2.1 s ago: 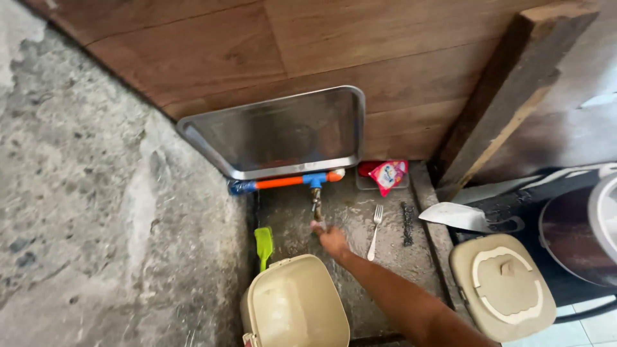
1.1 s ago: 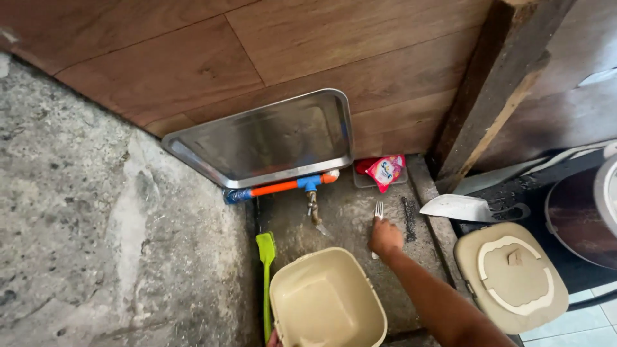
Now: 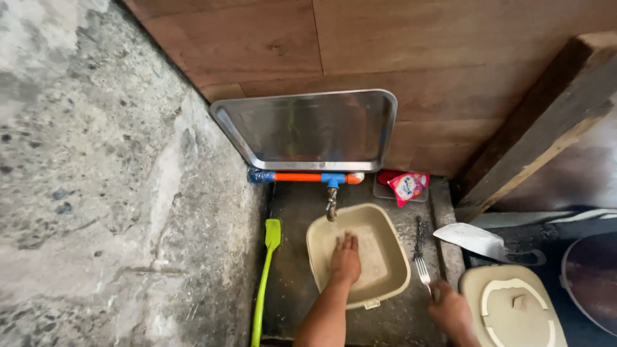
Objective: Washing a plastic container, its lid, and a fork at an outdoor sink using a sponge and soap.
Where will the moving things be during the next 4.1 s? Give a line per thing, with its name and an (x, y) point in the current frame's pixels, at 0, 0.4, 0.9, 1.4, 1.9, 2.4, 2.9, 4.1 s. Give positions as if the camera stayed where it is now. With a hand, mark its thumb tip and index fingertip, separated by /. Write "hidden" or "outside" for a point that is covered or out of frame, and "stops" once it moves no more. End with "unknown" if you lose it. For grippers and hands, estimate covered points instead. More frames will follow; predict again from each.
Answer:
metal fork: (425, 279) (419, 272) (333, 241) (351, 261) (349, 265) (344, 265) (330, 233) (339, 249)
yellow and green sponge: (436, 293) (429, 291) (347, 254) (354, 233) (355, 230) (349, 250) (341, 271) (407, 184)
left hand: (347, 256)/(352, 235) (341, 227)/(334, 220) (338, 244)/(342, 243) (334, 282)/(339, 279) (340, 276)/(342, 286) (342, 285)/(346, 288) (332, 227)/(344, 233) (339, 272)/(348, 274)
right hand: (429, 297)/(430, 285) (422, 290)/(421, 281) (349, 266)/(337, 241) (364, 220)/(354, 236) (367, 219)/(358, 236) (361, 235)/(349, 239) (339, 278)/(342, 272) (323, 210)/(325, 220)

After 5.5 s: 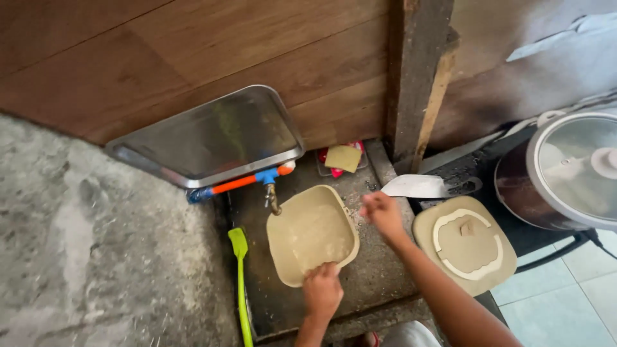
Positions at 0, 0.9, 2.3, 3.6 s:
beige plastic container: (312, 235) (284, 249) (310, 222) (273, 275)
metal fork: (371, 196) (382, 242) (378, 216) (306, 222)
left hand: (333, 276)/(334, 274) (248, 272)/(256, 265) (254, 220)/(259, 209) (211, 278)/(224, 277)
right hand: (364, 195)/(363, 204) (372, 241)/(373, 246) (359, 217)/(361, 219) (306, 226)/(308, 230)

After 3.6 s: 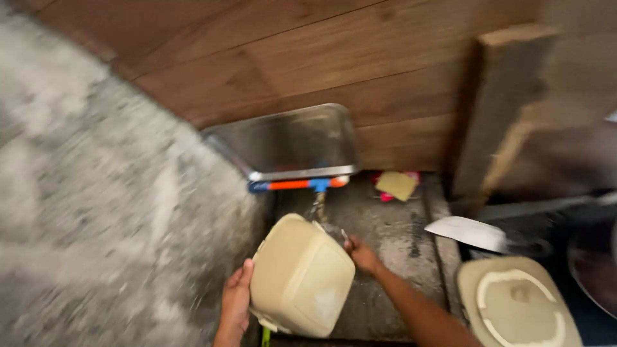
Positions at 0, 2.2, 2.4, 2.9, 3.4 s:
beige plastic container: (303, 278) (347, 325) (364, 311) stops
beige lid with white handles: (518, 307) (386, 262) (349, 246) (346, 246) (358, 242)
metal fork: (345, 237) (364, 313) stops
small brown scrap: (520, 296) (520, 296) (520, 296) (333, 235) hidden
left hand: (249, 263)/(260, 266) outside (334, 309)/(326, 303) (328, 239)/(327, 227) (278, 280)/(280, 264)
right hand: (343, 241)/(345, 246) (433, 266)/(423, 261) (384, 229)/(381, 233) (370, 219)/(369, 219) (387, 230)/(385, 230)

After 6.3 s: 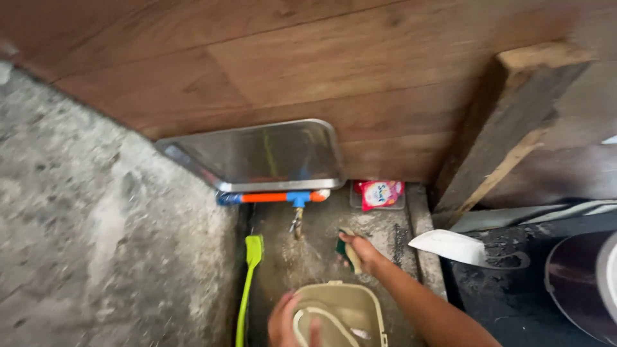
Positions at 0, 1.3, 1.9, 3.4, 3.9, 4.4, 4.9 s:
beige lid with white handles: (318, 330) outside stops
yellow and green sponge: (348, 252) (371, 276) stops
pink Surf soap sachet: (380, 194) (360, 230) (360, 236) (363, 229) (363, 232) (361, 235) (357, 233)
left hand: (317, 318)/(299, 297) (340, 243)/(339, 236) (359, 256)/(352, 242) (374, 256)/(363, 243) (368, 257)/(359, 245) (378, 263)/(364, 245) (373, 261)/(359, 247)
right hand: (339, 233)/(340, 241) (378, 250)/(379, 242) (372, 252)/(376, 242) (375, 253)/(381, 245) (374, 250)/(379, 244) (372, 252)/(374, 247) (370, 259)/(370, 247)

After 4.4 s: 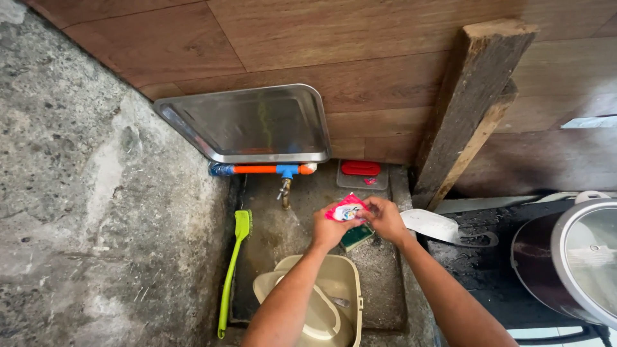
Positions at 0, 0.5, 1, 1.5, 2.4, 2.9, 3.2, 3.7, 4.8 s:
pink Surf soap sachet: (347, 209) (343, 209) (349, 210) (343, 208) (350, 204) (348, 203) (345, 205) (325, 218) (310, 216)
left hand: (360, 225)/(348, 211) (356, 225)/(344, 213) (350, 219)/(341, 215) (338, 221)/(335, 217) (355, 221)/(349, 220) (346, 219)/(342, 214) (345, 222)/(342, 220) (345, 219)/(334, 218) (316, 227)/(312, 231)
right hand: (355, 216)/(358, 211) (354, 223)/(354, 212) (353, 225)/(358, 218) (357, 220)/(360, 209) (358, 220)/(359, 212) (350, 221)/(355, 213) (352, 223)/(357, 212) (341, 225)/(346, 215) (359, 246)/(345, 220)

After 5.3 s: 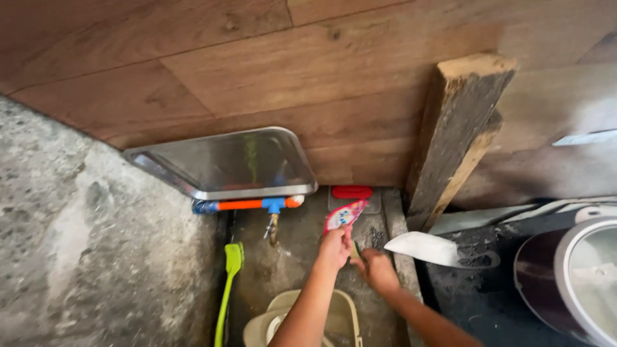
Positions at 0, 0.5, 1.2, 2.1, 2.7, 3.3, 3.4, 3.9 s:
beige lid with white handles: (280, 332) (280, 332) outside (232, 333) (224, 322) (191, 318) (185, 323) (161, 316)
yellow and green sponge: (356, 254) (361, 264) (285, 253) outside (140, 334) outside outside outside
pink Surf soap sachet: (345, 215) (381, 206) (378, 215) stops
left hand: (349, 227)/(346, 223) (362, 205)/(366, 208) outside outside outside/(212, 344) outside outside outside/(155, 343)
right hand: (350, 261)/(364, 263) (355, 258)/(358, 246) (287, 253)/(292, 239) (217, 344)/(212, 346) (188, 295)/(197, 297) outside (223, 323)/(208, 325) (209, 345)/outside

